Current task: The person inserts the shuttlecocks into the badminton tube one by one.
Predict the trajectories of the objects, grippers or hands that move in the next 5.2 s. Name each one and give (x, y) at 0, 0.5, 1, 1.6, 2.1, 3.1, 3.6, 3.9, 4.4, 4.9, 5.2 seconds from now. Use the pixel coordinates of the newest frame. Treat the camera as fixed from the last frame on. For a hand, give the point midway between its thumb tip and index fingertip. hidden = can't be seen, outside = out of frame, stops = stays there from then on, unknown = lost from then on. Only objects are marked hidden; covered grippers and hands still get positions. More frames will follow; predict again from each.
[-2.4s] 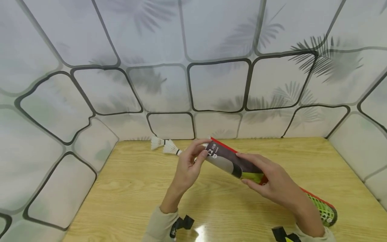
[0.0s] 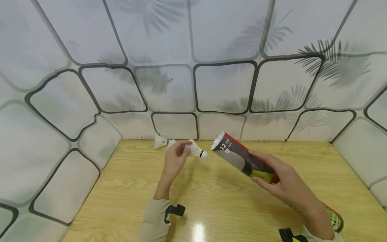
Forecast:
badminton tube: (268, 175) (268, 175) (263, 177) (261, 179) (263, 179) (264, 179) (262, 179) (263, 179) stops
white feather shuttlecock: (196, 150) (193, 142) (194, 139) (204, 143) (206, 143) (210, 146) (209, 144) hidden hidden hidden hidden
left hand: (191, 147) (186, 140) (186, 138) (202, 145) (206, 146) (214, 147) (210, 146) (199, 142) (181, 139) (171, 143) (169, 143)
right hand: (251, 165) (250, 166) (244, 168) (241, 169) (243, 169) (243, 170) (242, 170) (243, 168) stops

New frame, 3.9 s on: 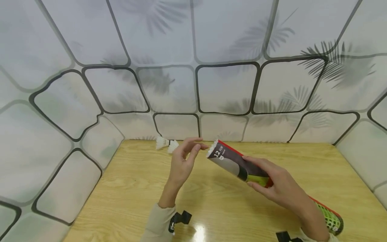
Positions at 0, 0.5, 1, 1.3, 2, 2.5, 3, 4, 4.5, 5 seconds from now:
white feather shuttlecock: (173, 147) (173, 147) (173, 147) (173, 147) (180, 152) (181, 142) (182, 136) (195, 133) (205, 141) (211, 142)
left hand: (201, 143) (183, 139) (172, 144) (171, 144) (174, 150) (173, 142) (169, 136) (189, 140) (202, 145) (206, 146)

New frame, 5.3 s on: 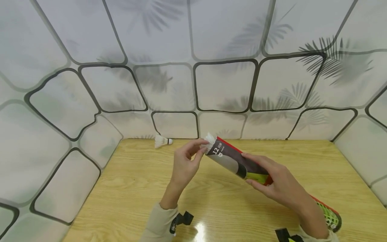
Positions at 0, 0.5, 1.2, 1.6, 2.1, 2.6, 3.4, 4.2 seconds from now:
left hand: (208, 147) (210, 146) (211, 146) (210, 147) (190, 139) (167, 134) (156, 138) (162, 142)

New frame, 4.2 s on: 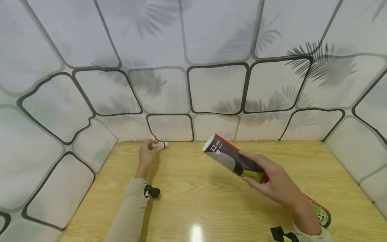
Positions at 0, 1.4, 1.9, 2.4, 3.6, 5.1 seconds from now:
badminton tube: (260, 175) (257, 175) (255, 176) (251, 177) stops
white feather shuttlecock: (159, 145) (162, 135) (171, 137) (182, 141) (193, 145) (192, 148)
left hand: (157, 144) (156, 135) (167, 139) (182, 144) (196, 150) (199, 149)
right hand: (241, 165) (239, 166) (238, 167) (234, 168) stops

